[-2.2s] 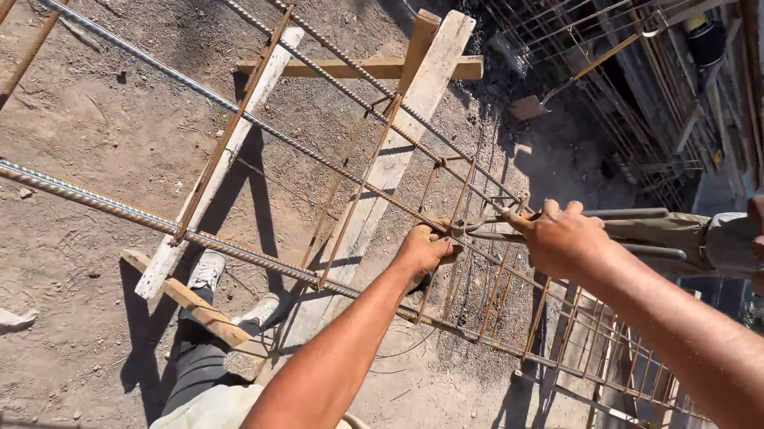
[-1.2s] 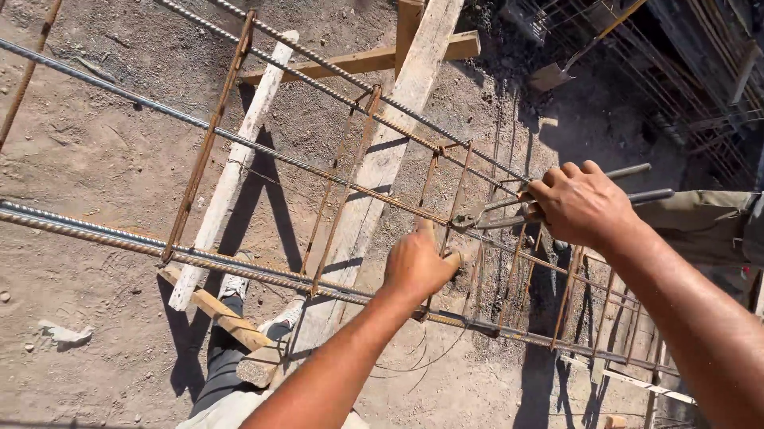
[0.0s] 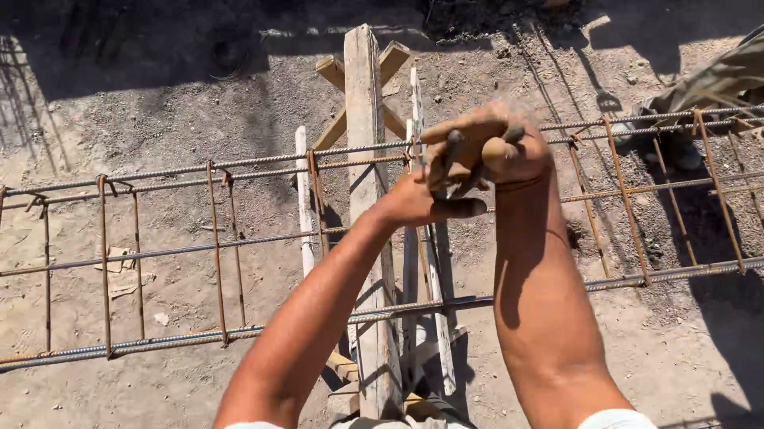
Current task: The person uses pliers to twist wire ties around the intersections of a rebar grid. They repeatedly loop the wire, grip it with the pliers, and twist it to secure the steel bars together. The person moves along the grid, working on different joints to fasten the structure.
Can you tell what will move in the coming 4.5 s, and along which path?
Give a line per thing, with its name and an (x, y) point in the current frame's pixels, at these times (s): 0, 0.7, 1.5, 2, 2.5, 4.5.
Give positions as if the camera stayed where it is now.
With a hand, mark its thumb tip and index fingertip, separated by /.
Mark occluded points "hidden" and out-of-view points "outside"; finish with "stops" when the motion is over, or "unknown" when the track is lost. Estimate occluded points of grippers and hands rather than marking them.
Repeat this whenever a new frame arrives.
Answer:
long-handled steel pliers: (468, 161) (437, 105) (421, 130) (391, 126) (384, 196) outside
left hand: (477, 205)/(473, 185) (454, 161)/(443, 138) (438, 172)/(427, 161) (386, 172)/(384, 156) (393, 168)/(377, 161) (347, 374)/(354, 367)
right hand: (495, 134)/(444, 108) (409, 70)/(412, 74) (372, 119)/(404, 106) (348, 146)/(366, 93) (324, 137)/(374, 96) outside

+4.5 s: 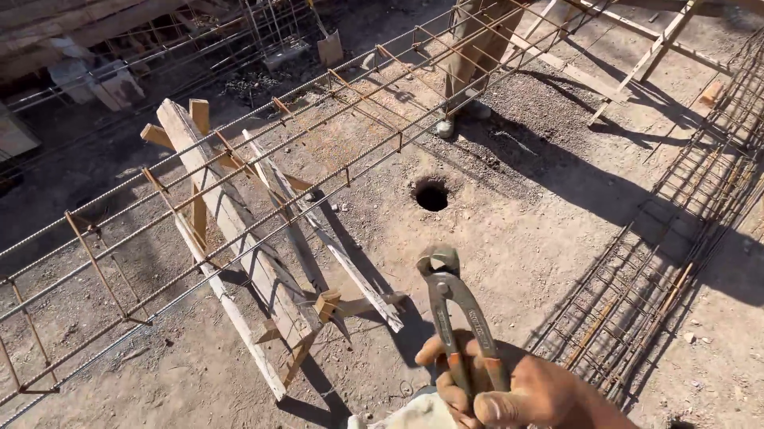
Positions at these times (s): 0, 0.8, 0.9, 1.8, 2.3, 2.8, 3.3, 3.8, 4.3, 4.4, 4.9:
long-handled steel pliers: (460, 324) (523, 331) (535, 336) (476, 232) (465, 186) (434, 186) (423, 195) (429, 188) (430, 174) (429, 173) (451, 163)
thin tie wire: hidden (446, 347) (460, 363) hidden hidden (396, 168) (401, 181) (408, 164) (400, 160) (401, 167) (413, 175)
left hand: outside/(351, 427) (409, 357)/(401, 362) (412, 373)/(415, 368) (415, 206)/(414, 211) (376, 148)/(364, 141) (389, 158)/(375, 166) (392, 172)/(388, 175) (394, 146)/(391, 151) (400, 155)/(396, 162) (399, 165)/(396, 175) (413, 187)/(411, 194)
right hand: (473, 389)/(423, 357) (526, 357)/(518, 321) (538, 365)/(537, 339) (461, 230)/(454, 243) (443, 177)/(440, 182) (411, 174)/(417, 181) (416, 191)/(418, 196) (418, 186)/(418, 190) (404, 164)/(405, 167) (406, 165)/(406, 169) (428, 160)/(424, 162)

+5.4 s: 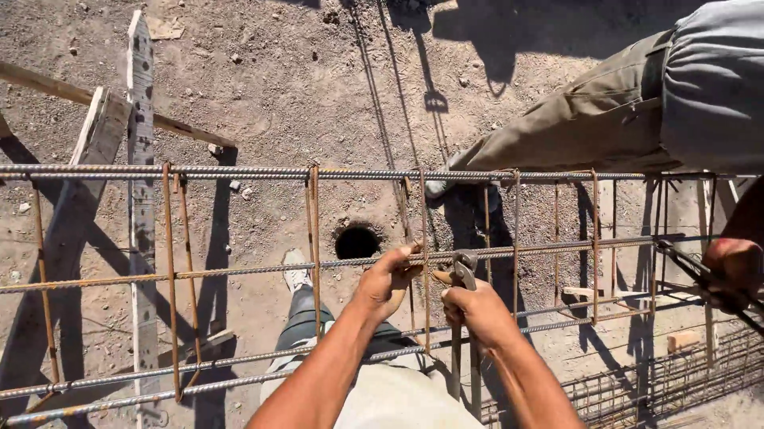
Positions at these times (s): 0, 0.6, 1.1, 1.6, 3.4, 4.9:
long-handled steel pliers: (466, 331) (465, 317) (423, 312) (683, 311) outside (523, 242)
thin tie wire: (427, 265) (423, 271) (404, 279) (431, 298) (413, 206) (446, 264)
left hand: (407, 252)/(418, 246) (407, 258)/(410, 250) (427, 283)/(425, 289) (402, 260)/(410, 255) (421, 189)/(421, 179) (450, 265)/(445, 267)
right hand: (447, 296)/(433, 280) (444, 277)/(434, 274) (406, 284)/(399, 283) outside outside (502, 259)/(474, 237)

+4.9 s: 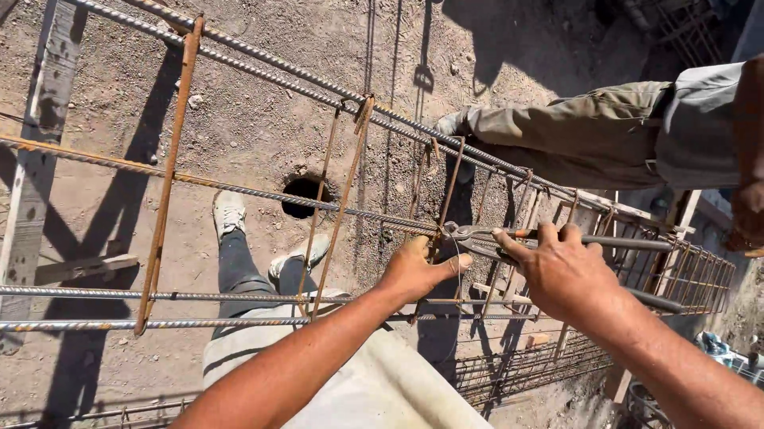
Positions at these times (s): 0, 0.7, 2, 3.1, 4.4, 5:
long-handled steel pliers: (555, 253) (586, 228) (554, 268) (557, 272) (547, 266) (554, 284)
thin tie wire: (457, 256) (591, 307) (564, 313) (561, 339) hidden (484, 410)
left hand: (468, 260)/(445, 254) (586, 283)/(559, 146) (527, 268)/(554, 235) (542, 287)/(561, 253) (533, 281)/(547, 251) (548, 306)/(584, 260)
right hand: (529, 266)/(497, 235) (547, 242)/(532, 213) (617, 295)/(611, 275) (585, 344)/(591, 255) (586, 292)/(597, 248) (609, 317)/(614, 269)

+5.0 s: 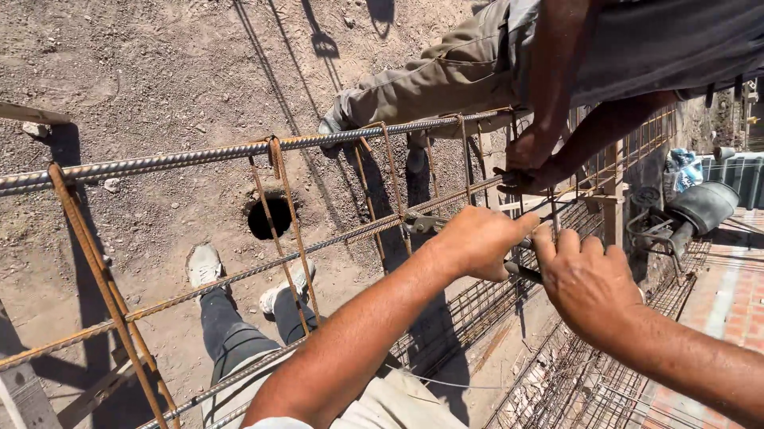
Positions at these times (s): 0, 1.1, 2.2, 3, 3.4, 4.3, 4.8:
long-handled steel pliers: (507, 250) (505, 264) (345, 141) (292, 319) (272, 350) (275, 394) (289, 384)
thin tie wire: (466, 384) (496, 295) outside (230, 413) (236, 399) (214, 362) (240, 361)
left hand: (507, 272)/(530, 221) (486, 279)/(509, 254) (416, 135)/(368, 141) (235, 350)/(200, 304) (213, 345)/(218, 336) (227, 398)/(240, 377) (228, 330)/(209, 354)
right hand: (562, 270)/(556, 224) (553, 297)/(575, 299) (517, 287)/(484, 284) (305, 375)/(287, 329) (288, 396)/(279, 348) (248, 375)/(242, 374) (279, 400)/(280, 360)

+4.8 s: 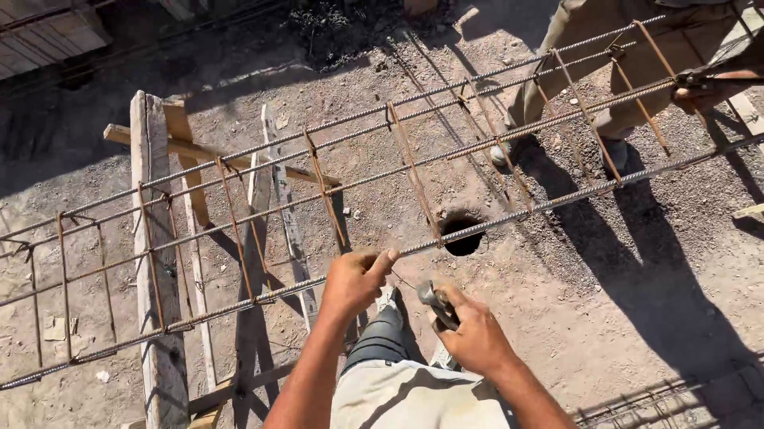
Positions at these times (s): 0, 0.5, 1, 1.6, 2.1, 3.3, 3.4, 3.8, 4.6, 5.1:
long-handled steel pliers: (442, 307) (420, 307) (414, 326) (407, 312) (398, 309) (492, 282) (471, 264) (423, 233) (413, 207) (401, 207)
thin tie wire: (403, 280) (401, 264) (392, 284) (379, 280) (373, 282) (481, 212) (454, 191) (401, 162) (390, 161) (382, 151)
left hand: (393, 251)/(386, 276) (393, 232)/(383, 246) (393, 246)/(374, 257) (372, 262)/(361, 276) (370, 263)/(358, 279) (500, 157)/(478, 174) (458, 128)/(442, 152) (403, 110)/(386, 111) (384, 137)/(383, 135) (375, 113)/(367, 115)
right hand: (434, 318)/(433, 286) (408, 311)/(420, 289) (402, 334)/(409, 304) (395, 317)/(403, 294) (389, 318)/(395, 297) (472, 270)/(474, 255) (459, 252)/(462, 230) (411, 214)/(416, 214) (398, 193)/(395, 195) (387, 167)/(385, 173)

